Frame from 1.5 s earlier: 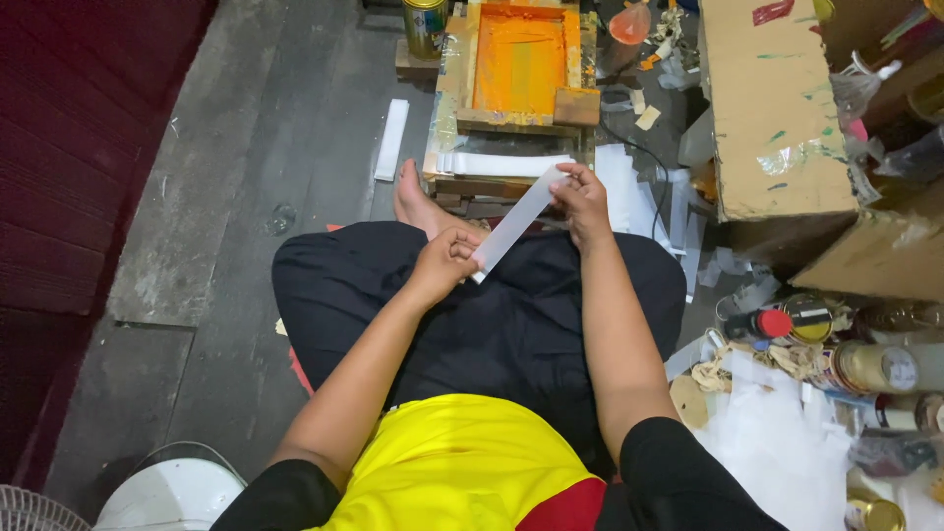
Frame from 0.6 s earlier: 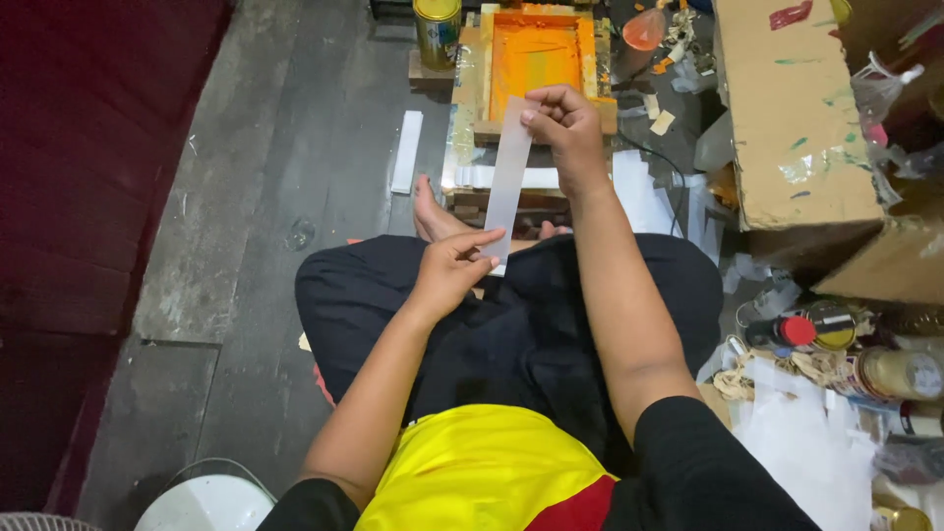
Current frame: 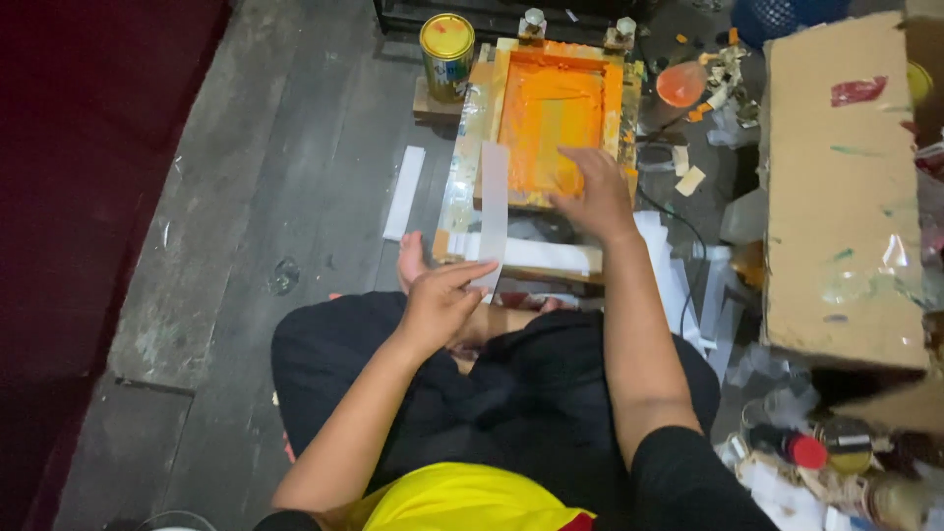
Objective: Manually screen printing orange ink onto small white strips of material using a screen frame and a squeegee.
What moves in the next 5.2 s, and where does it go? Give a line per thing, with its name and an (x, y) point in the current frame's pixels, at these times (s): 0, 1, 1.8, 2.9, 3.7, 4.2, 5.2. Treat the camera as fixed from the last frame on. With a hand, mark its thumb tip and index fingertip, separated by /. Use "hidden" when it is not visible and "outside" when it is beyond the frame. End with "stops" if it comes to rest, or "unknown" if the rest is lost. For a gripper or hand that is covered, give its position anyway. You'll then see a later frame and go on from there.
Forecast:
translucent white strip: (494, 214) (519, 218) (522, 195) stops
wooden screen frame with orange ink: (553, 125) (539, 97) (551, 79) (549, 86) (548, 91) stops
left hand: (484, 295)/(494, 263) (510, 283)/(519, 262) (528, 247)/(533, 216) (550, 244)/(528, 214) (550, 242)/(522, 214) (547, 241)/(522, 213) (558, 237)/(526, 212)
right hand: (550, 199)/(560, 149) (550, 196)/(553, 154) (562, 149)/(574, 140) stops

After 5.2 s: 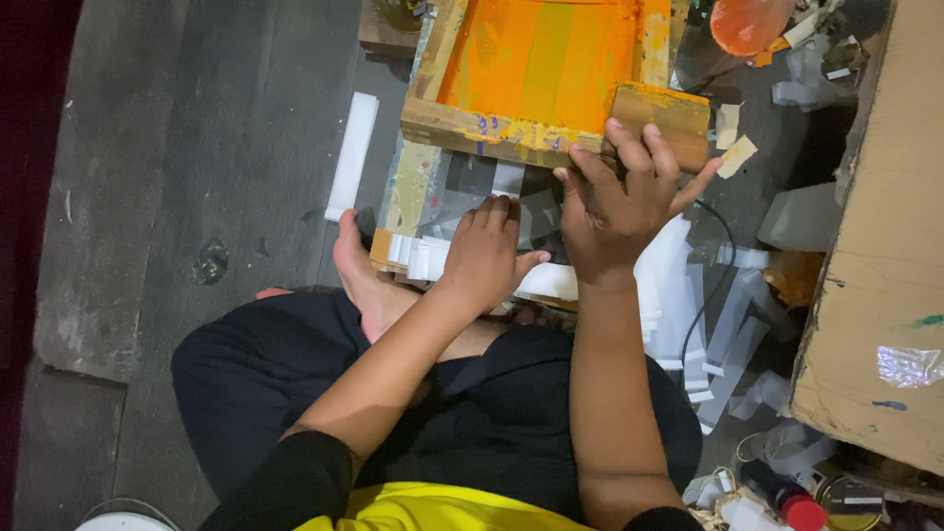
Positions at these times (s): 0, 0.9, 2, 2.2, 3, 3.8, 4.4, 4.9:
wooden screen frame with orange ink: (540, 59) (540, 61) (535, 91) stops
left hand: (550, 253)/(514, 208) (538, 253)/(514, 212) (435, 180)/(419, 144) (437, 177)/(423, 147) (442, 162)/(429, 119) stops
right hand: (559, 148)/(571, 146) (550, 153)/(575, 144) (541, 194)/(572, 143) (542, 196)/(569, 145) (542, 214)/(580, 138) stops

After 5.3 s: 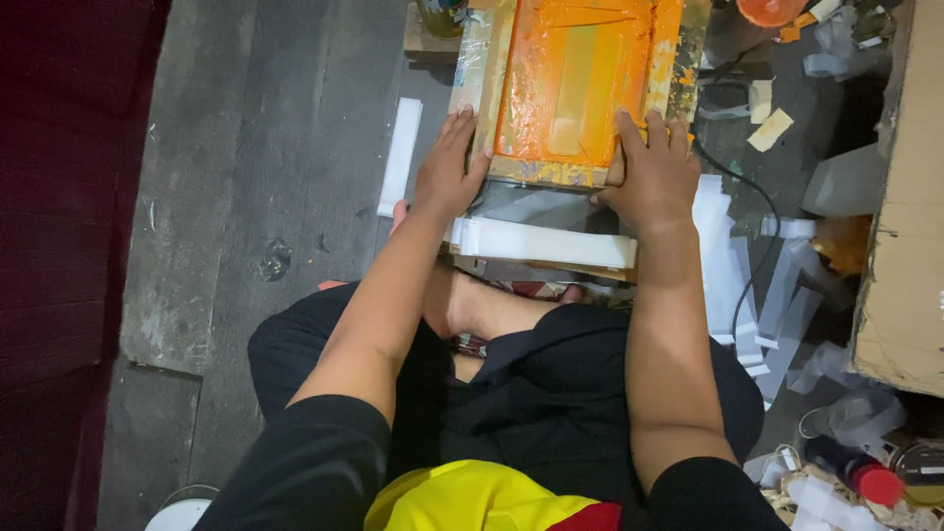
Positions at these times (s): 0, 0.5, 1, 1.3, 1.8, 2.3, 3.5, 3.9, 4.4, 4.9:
wooden squeegee: (619, 165) (619, 165) (619, 165) (619, 165) (619, 165) (619, 165) (627, 157) (631, 158) (608, 100) (582, 79)
right hand: (599, 196)/(621, 116) (600, 197)/(625, 121) (596, 199)/(625, 124) (597, 200)/(625, 126) (608, 202)/(627, 130) (607, 200)/(627, 128) (630, 196)/(628, 131) (633, 170)/(639, 127) (617, 100)/(610, 77) (614, 87)/(590, 54)

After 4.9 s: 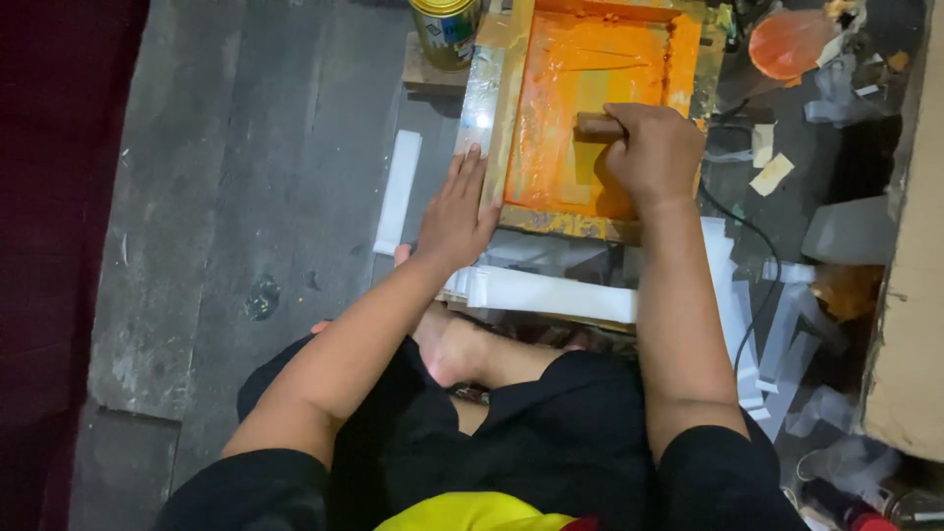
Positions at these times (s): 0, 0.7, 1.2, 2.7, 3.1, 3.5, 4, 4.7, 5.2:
wooden squeegee: (602, 133) (591, 181) (593, 136) (575, 199) (582, 162) (578, 180) (578, 181) (579, 181) (578, 172)
right hand: (631, 140)/(608, 107) (608, 199)/(578, 168) (607, 149)/(593, 116) (587, 217)/(568, 189) (600, 169)/(577, 150) (588, 189)/(568, 163) (595, 192)/(572, 176) (588, 200)/(579, 164) (604, 185)/(577, 167)

